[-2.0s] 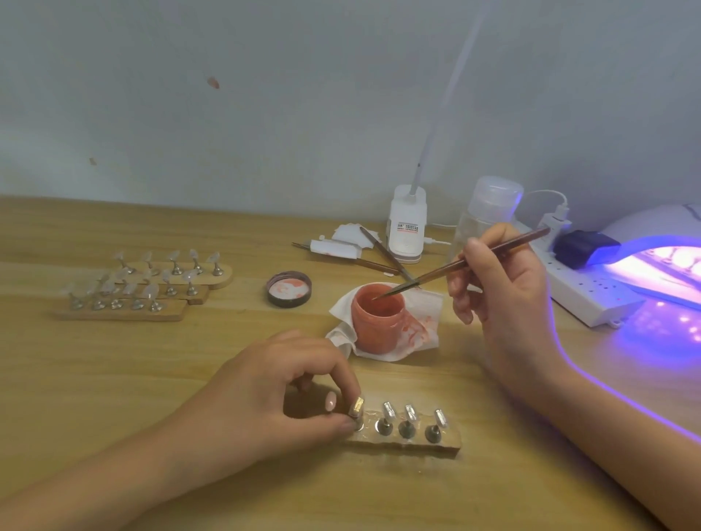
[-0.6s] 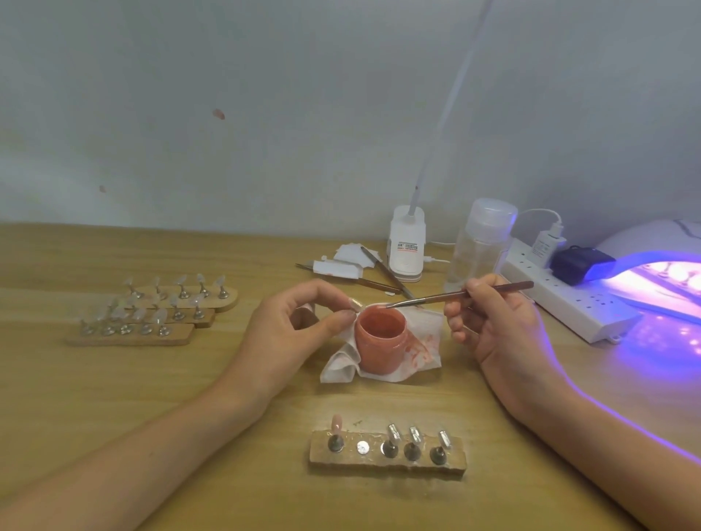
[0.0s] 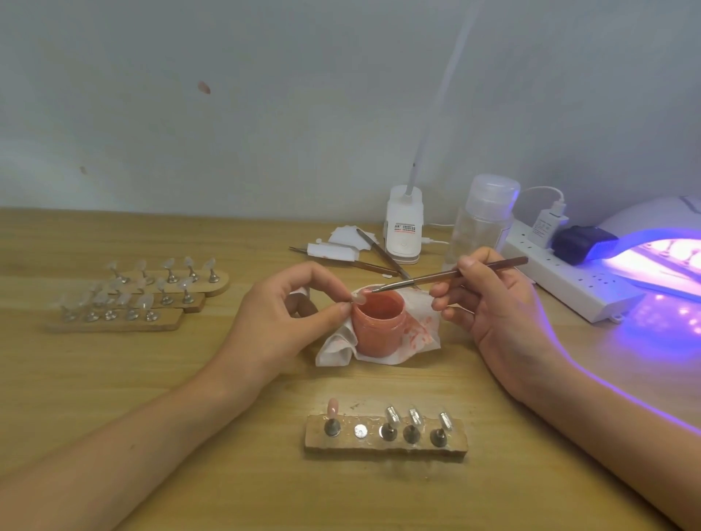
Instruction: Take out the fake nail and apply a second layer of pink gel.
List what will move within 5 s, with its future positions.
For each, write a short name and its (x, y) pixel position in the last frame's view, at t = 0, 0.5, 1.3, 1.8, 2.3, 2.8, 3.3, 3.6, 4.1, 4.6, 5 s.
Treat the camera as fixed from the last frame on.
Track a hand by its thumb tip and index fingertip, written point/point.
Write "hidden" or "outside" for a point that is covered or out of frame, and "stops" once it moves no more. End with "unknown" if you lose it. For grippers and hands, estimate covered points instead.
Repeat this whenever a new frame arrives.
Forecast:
fake nail on a small metal stand: (356, 300) (356, 302) (356, 303) (356, 303) (356, 303) (355, 302) (356, 303) (333, 274) (334, 275) (349, 297) (354, 301)
left hand: (352, 311)/(346, 305) (350, 313)/(341, 309) (358, 317)/(348, 309) (361, 315)/(351, 309) (362, 317)/(352, 308) (364, 314)/(351, 308) (361, 317)/(351, 311) (333, 285)/(339, 286) (330, 283)/(334, 280) (348, 298)/(343, 297) (348, 302)/(348, 303)

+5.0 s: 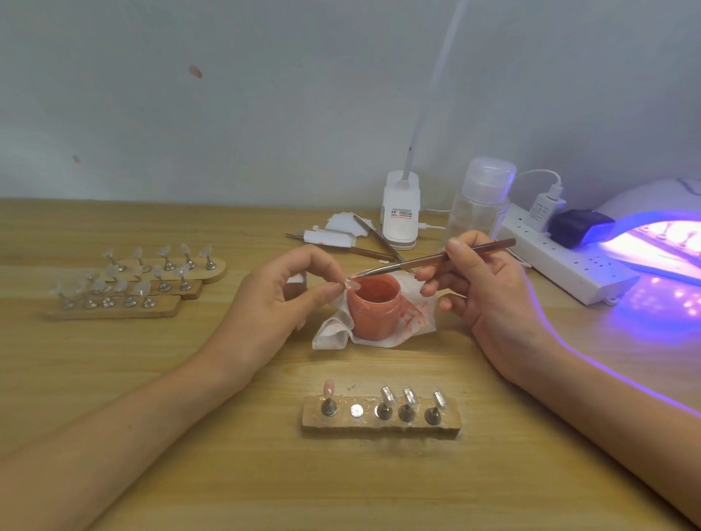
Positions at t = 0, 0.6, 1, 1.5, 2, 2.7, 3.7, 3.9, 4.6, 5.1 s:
thin brown nail brush: (433, 258) (440, 264) (443, 262) (438, 261) (446, 259) (445, 257) (453, 259) (458, 256) (459, 258) (473, 260)
right hand: (452, 240)/(450, 254) (449, 241)/(453, 256) (452, 241)/(458, 255) (448, 240)/(449, 255) (455, 240)/(460, 254) (453, 236)/(460, 252) (465, 236)/(470, 250) (471, 237)/(475, 249) (473, 238)/(475, 251) (480, 240)/(488, 255)

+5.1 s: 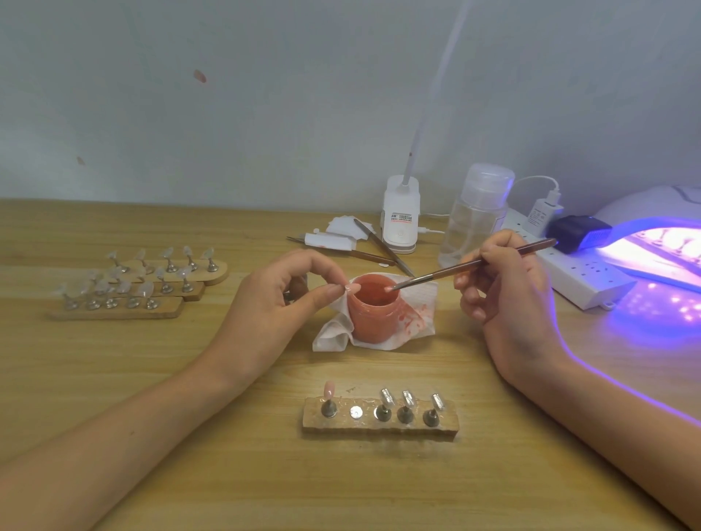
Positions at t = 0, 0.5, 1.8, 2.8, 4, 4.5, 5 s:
thin brown nail brush: (471, 265) (443, 264) (442, 266) (457, 262) (456, 264) (458, 263) (433, 246)
fake nail on a small metal stand: (352, 288) (352, 291) (351, 290) (304, 250) (354, 401) (349, 404) (349, 404)
left hand: (347, 290)/(347, 290) (344, 290)/(346, 292) (344, 290)/(346, 293) (300, 254)/(308, 248) (362, 416)/(358, 415) (372, 430)/(365, 407) (380, 417)/(377, 409)
right hand: (478, 245)/(486, 260) (456, 238)/(463, 259) (452, 243)/(457, 261) (468, 242)/(474, 257) (467, 242)/(472, 257) (470, 239)/(474, 257) (418, 230)/(429, 244)

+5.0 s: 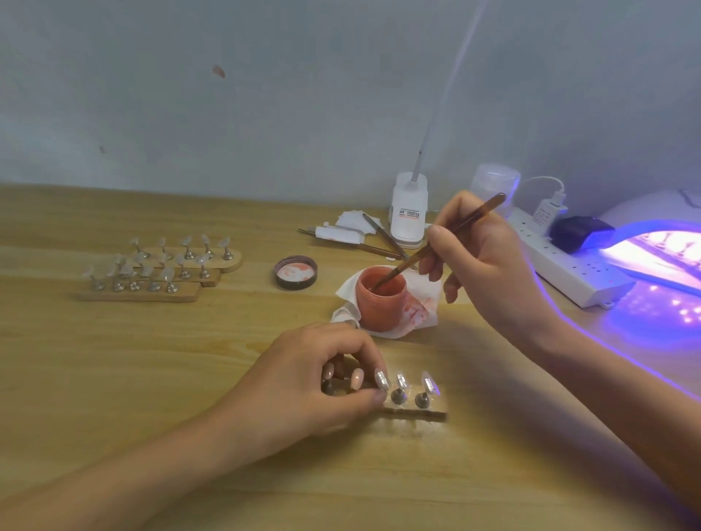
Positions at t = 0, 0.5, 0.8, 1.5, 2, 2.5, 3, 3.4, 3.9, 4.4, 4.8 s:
thin brown nail brush: (439, 242) (429, 244) (463, 246) (462, 256) (447, 260) (453, 258) (452, 259) (453, 257) (450, 261) (446, 258) (442, 259)
fake nail on a small metal stand: (381, 384) (382, 389) (384, 399) (361, 278) stops
left hand: (384, 398)/(382, 390) (390, 399)/(383, 388) (392, 403)/(388, 396) (354, 283)/(353, 277) (354, 286)/(352, 282) stops
right hand: (426, 226)/(436, 240) (416, 234)/(425, 247) (468, 225)/(473, 238) (471, 239)/(471, 252) (457, 241)/(457, 253) (464, 236)/(464, 249) (461, 239)/(462, 252) (462, 238)/(463, 250) (459, 241)/(459, 254) (455, 237)/(455, 250) (451, 239)/(451, 252)

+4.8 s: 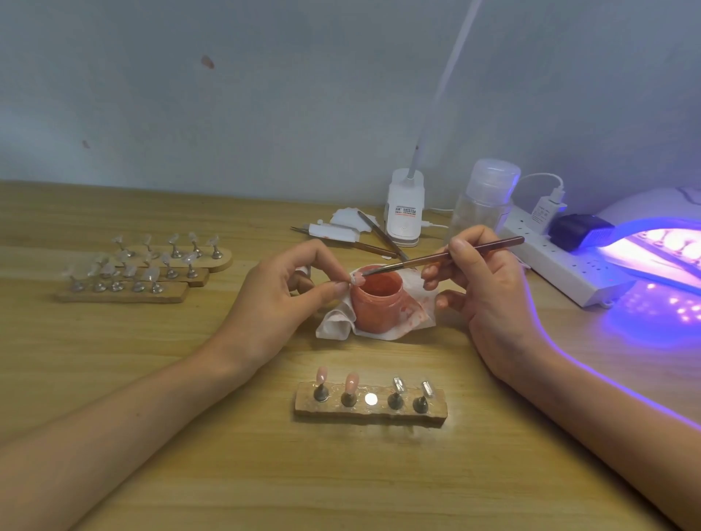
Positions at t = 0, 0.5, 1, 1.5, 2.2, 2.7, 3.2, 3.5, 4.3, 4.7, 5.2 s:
thin brown nail brush: (440, 257) (450, 253) (448, 258) (447, 258) (447, 260) (458, 256) (454, 251) (442, 253) stops
fake nail on a small metal stand: (356, 280) (357, 281) (357, 280) (356, 279) (357, 279) (334, 254) (345, 266) (353, 276) stops
left hand: (351, 284)/(346, 283) (348, 284)/(346, 283) (350, 284)/(345, 283) (350, 285)/(345, 286) (349, 285)/(343, 287) (325, 260)/(337, 260) (344, 268)/(342, 270) (347, 277)/(347, 275) (349, 282)/(347, 278) stops
right hand: (449, 237)/(449, 250) (459, 233)/(459, 248) (456, 237)/(457, 251) (457, 236)/(457, 248) (456, 236)/(457, 249) (467, 237)/(468, 249) (465, 230)/(466, 247) (460, 232)/(456, 249) (452, 237)/(457, 253) (457, 232)/(462, 251) (450, 235)/(455, 253)

